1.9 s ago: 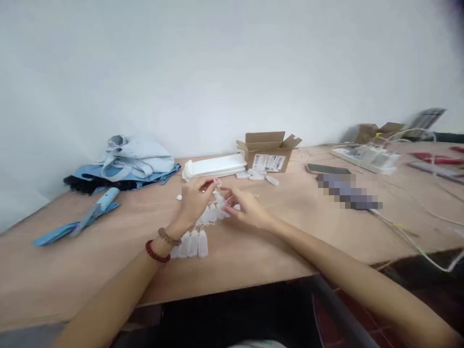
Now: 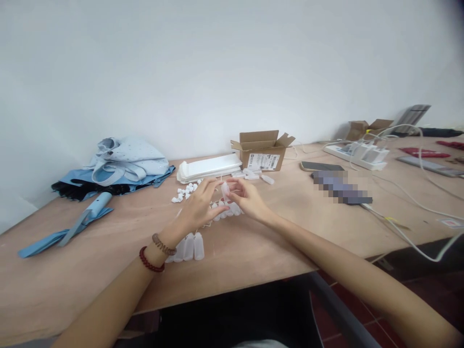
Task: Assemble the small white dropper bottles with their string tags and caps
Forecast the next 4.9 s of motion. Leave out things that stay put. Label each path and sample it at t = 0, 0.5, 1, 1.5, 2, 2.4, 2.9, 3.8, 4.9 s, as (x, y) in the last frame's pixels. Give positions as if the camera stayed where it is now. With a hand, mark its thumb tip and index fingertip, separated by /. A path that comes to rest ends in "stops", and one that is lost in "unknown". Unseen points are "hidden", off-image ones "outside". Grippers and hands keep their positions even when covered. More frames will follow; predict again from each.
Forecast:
small white dropper bottle: (225, 190) (223, 194) (214, 225) (207, 244) stops
small white dropper bottle: (268, 179) (268, 179) (268, 179) (268, 179) (268, 179) (268, 179) (263, 177) (262, 175) (254, 175)
left hand: (229, 207)/(226, 183) (227, 205)/(227, 187) (214, 235)/(217, 212) (208, 255)/(212, 235) (207, 263)/(208, 231) (205, 251)/(204, 223) (207, 185)/(211, 187) (211, 181)/(215, 181) (215, 189)/(214, 190)
right hand: (226, 193)/(224, 183) (223, 197)/(222, 188) (218, 211)/(219, 205) (223, 224)/(217, 226) (218, 244)/(214, 237) (214, 241)/(220, 225) (260, 178)/(257, 175) (266, 178)/(261, 171) (256, 180)/(252, 174)

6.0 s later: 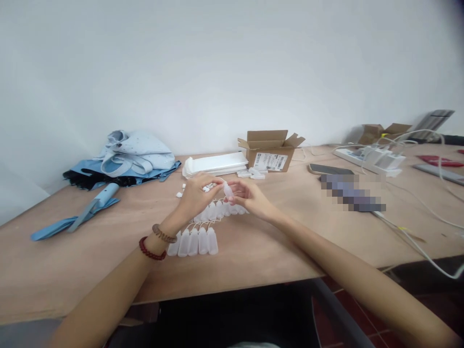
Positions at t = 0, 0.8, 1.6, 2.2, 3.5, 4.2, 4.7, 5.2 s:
small white dropper bottle: (227, 190) (228, 192) (229, 190) (231, 191) (226, 237) (221, 240) stops
left hand: (224, 185)/(225, 186) (226, 186)/(227, 190) (226, 187)/(229, 193) (237, 203)/(238, 184) (225, 245)/(228, 231) (224, 253)/(227, 232) (217, 228)/(215, 211) (209, 181)/(214, 184)
right hand: (229, 200)/(226, 185) (227, 199)/(227, 186) (228, 193)/(228, 187) (229, 191)/(232, 188) (228, 236)/(231, 224) (226, 238)/(230, 229) (237, 197)/(242, 195) (268, 180)/(262, 175)

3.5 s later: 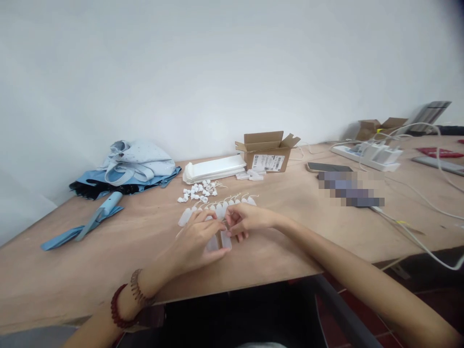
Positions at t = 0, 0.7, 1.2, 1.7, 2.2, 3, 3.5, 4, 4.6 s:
small white dropper bottle: hidden hidden hidden (255, 175) (255, 176) (254, 177) (247, 181) (226, 191) (226, 192)
left hand: (225, 246)/(227, 233) (225, 254)/(226, 233) (217, 231)/(215, 214) (208, 185)/(213, 187) (211, 184)/(219, 179) (207, 180)/(210, 177) (208, 187)/(203, 183) (216, 188)/(216, 182) (216, 188)/(217, 184)
right hand: (227, 237)/(231, 226) (226, 240)/(230, 231) (235, 199)/(240, 197) (266, 180)/(260, 176) (264, 183)/(258, 177) (260, 182)/(255, 180) (255, 184)/(247, 179) (232, 198)/(227, 190) (231, 198)/(226, 191)

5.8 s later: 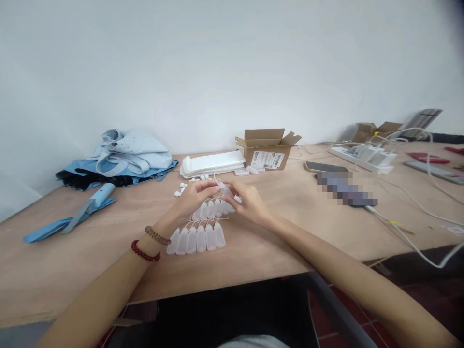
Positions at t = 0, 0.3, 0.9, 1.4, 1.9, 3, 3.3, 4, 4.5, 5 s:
small white dropper bottle: (225, 190) (223, 190) (227, 190) (226, 198) (235, 231) (228, 234) stops
left hand: (221, 188)/(224, 189) (224, 189)/(228, 192) (229, 202)/(230, 187) (232, 207)/(232, 190) (242, 249)/(237, 224) (228, 204)/(216, 206) (205, 187)/(200, 192) (209, 180)/(217, 182) (208, 178)/(219, 175) (194, 177)/(205, 170)
right hand: (225, 198)/(220, 184) (223, 196)/(221, 185) (225, 191)/(226, 189) (224, 191)/(227, 194) (241, 217)/(242, 228) (233, 212)/(232, 217) (245, 180)/(239, 179) unknown

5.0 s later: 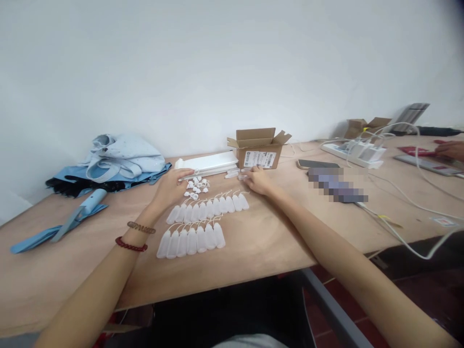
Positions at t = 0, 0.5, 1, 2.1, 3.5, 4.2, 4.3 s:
small white dropper bottle: (244, 180) (244, 180) (241, 179) (222, 187) (219, 194) (219, 190) (221, 187)
left hand: (185, 181)/(196, 173) (190, 186)/(199, 183) (193, 187)/(203, 183) (204, 191)/(215, 185) (216, 192)/(220, 196) (212, 191)/(213, 185) (215, 195)/(217, 185)
right hand: (245, 179)/(243, 174) (245, 176)/(245, 179) (243, 178)/(242, 178) (222, 196)/(217, 179) (211, 206)/(219, 193) (214, 194)/(219, 188) (214, 192)/(220, 188)

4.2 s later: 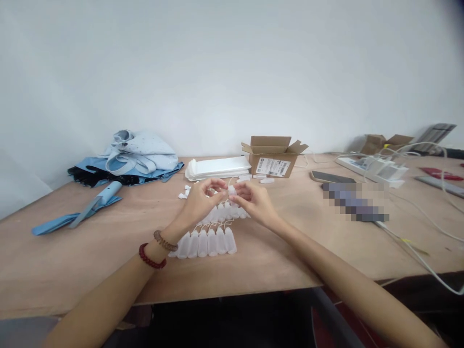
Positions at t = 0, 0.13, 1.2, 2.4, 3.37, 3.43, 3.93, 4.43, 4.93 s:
small white dropper bottle: (232, 191) (234, 189) (237, 208) (239, 234) stops
small white dropper bottle: (267, 181) (267, 181) (267, 181) (267, 181) (266, 179) (267, 180) (267, 182) (260, 183) (251, 188)
left hand: (229, 192)/(229, 186) (231, 197)/(233, 187) (247, 216)/(242, 199) (242, 247)/(242, 228) (208, 189)/(212, 190) (209, 187)/(213, 187) (204, 181)/(208, 184) (209, 183)/(212, 188) (205, 180)/(207, 182)
right hand: (231, 196)/(234, 189) (231, 194)/(236, 190) (238, 204)/(242, 206) (246, 229)/(250, 238) (271, 184)/(267, 178) (272, 183)/(269, 177) (271, 182)/(270, 182) (262, 184)/(259, 181) (255, 192)/(249, 186)

